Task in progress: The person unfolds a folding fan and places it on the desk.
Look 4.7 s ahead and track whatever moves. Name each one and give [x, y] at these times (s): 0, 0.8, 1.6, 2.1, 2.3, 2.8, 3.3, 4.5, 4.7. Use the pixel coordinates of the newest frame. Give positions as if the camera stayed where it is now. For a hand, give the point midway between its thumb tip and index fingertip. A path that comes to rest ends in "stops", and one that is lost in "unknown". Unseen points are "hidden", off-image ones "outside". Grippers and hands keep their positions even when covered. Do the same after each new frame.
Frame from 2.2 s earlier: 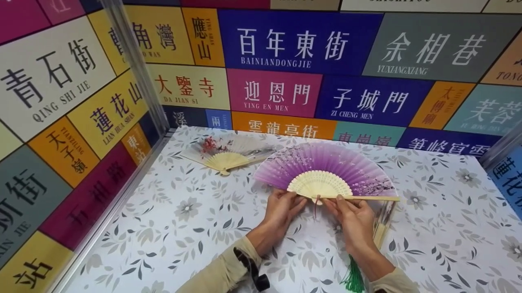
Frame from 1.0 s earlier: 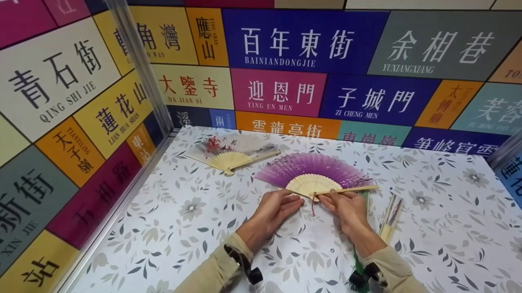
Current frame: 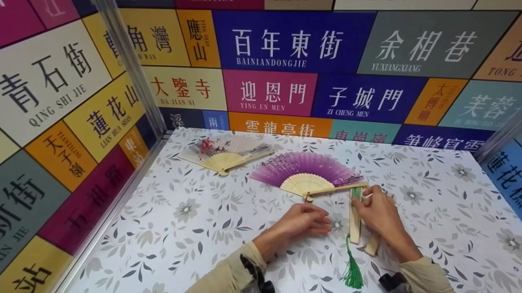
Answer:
green folding fan with tassel: [356, 214] [357, 218] [347, 204] [334, 180] [332, 176] [332, 177] [333, 177] [338, 168] [339, 167]
left hand: [331, 212] [355, 222] [353, 204] [337, 181] [334, 177] [331, 177] [331, 176] [326, 173] [326, 172]
right hand: [362, 192] [360, 204] [350, 192] [343, 175] [341, 172] [342, 175] [345, 173] [352, 172] [353, 171]

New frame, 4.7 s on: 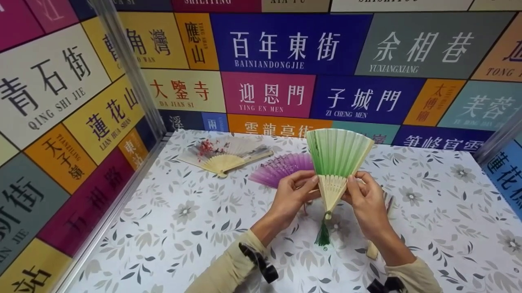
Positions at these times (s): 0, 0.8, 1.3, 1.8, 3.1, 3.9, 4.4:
green folding fan with tassel: [335, 168] [336, 166] [336, 164] [336, 162] [334, 159] [333, 155] [332, 153]
left hand: [323, 173] [321, 171] [318, 170] [316, 169] [312, 166] [308, 165] [305, 164]
right hand: [351, 172] [354, 171] [356, 170] [358, 169] [364, 168] stops

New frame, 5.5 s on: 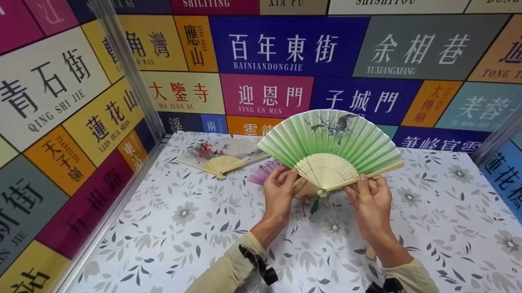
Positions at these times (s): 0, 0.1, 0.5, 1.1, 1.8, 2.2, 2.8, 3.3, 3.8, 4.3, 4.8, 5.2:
green folding fan with tassel: [329, 151] [329, 150] [328, 149] [326, 148] [324, 146] [323, 146] [319, 143] [314, 142] [314, 147] [298, 150] [273, 158] [250, 166]
left hand: [300, 164] [300, 164] [299, 165] [296, 163] [294, 163] [293, 163] [288, 162] [282, 161] [282, 162] [284, 174] [263, 181] [241, 188]
right hand: [366, 168] [365, 168] [365, 167] [363, 167] [363, 167] [362, 168] [358, 171] [352, 171] [351, 171] [336, 177] [313, 186] [293, 191]

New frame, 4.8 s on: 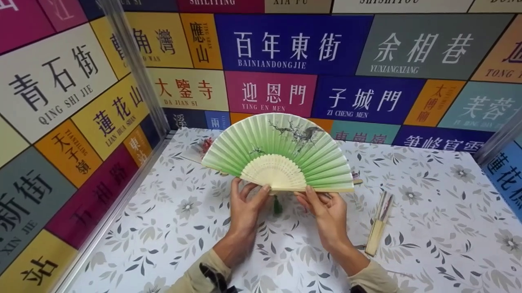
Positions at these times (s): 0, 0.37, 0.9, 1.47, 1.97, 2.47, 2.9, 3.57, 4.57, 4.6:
green folding fan with tassel: [276, 154] [253, 161] [227, 177] [209, 191] [201, 197] [203, 201] stops
left hand: [265, 176] [243, 183] [207, 193] [186, 202] [174, 207] [170, 206] [190, 195] [284, 201] [364, 225] [366, 226]
right hand: [314, 182] [294, 186] [271, 195] [260, 205] [253, 212] [253, 215] [258, 219] [310, 214] [385, 205] [386, 204]

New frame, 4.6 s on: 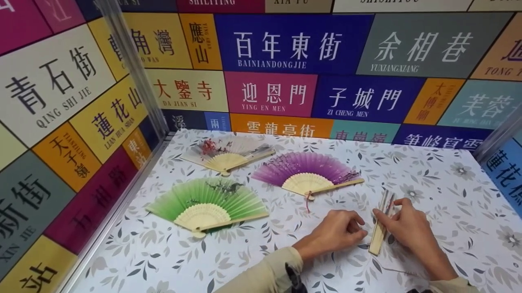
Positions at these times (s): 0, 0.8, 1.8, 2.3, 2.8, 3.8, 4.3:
white-grey folding fan with red blossoms: [382, 222] [381, 220] [376, 195] [371, 194] stops
left hand: [370, 225] [382, 229] [375, 195] [368, 193] [366, 192] stops
right hand: [388, 203] [389, 200] [383, 183] [380, 187] stops

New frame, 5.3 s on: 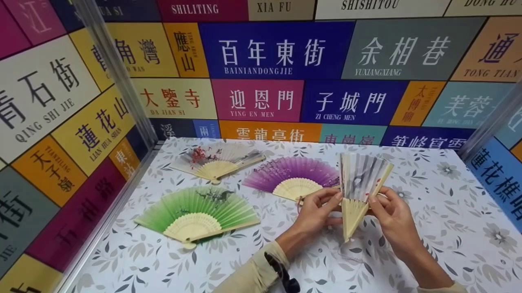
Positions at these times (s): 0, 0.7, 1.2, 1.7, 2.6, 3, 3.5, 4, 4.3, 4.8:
white-grey folding fan with red blossoms: [357, 195] [355, 189] [354, 187] [354, 184] [354, 179] [354, 177] [354, 175] [354, 174] stops
left hand: [348, 191] [342, 186] [339, 184] [337, 182] [332, 179] [329, 178] [328, 176] stops
right hand: [372, 190] [375, 187] [377, 187] [378, 186] [382, 185] [385, 184] stops

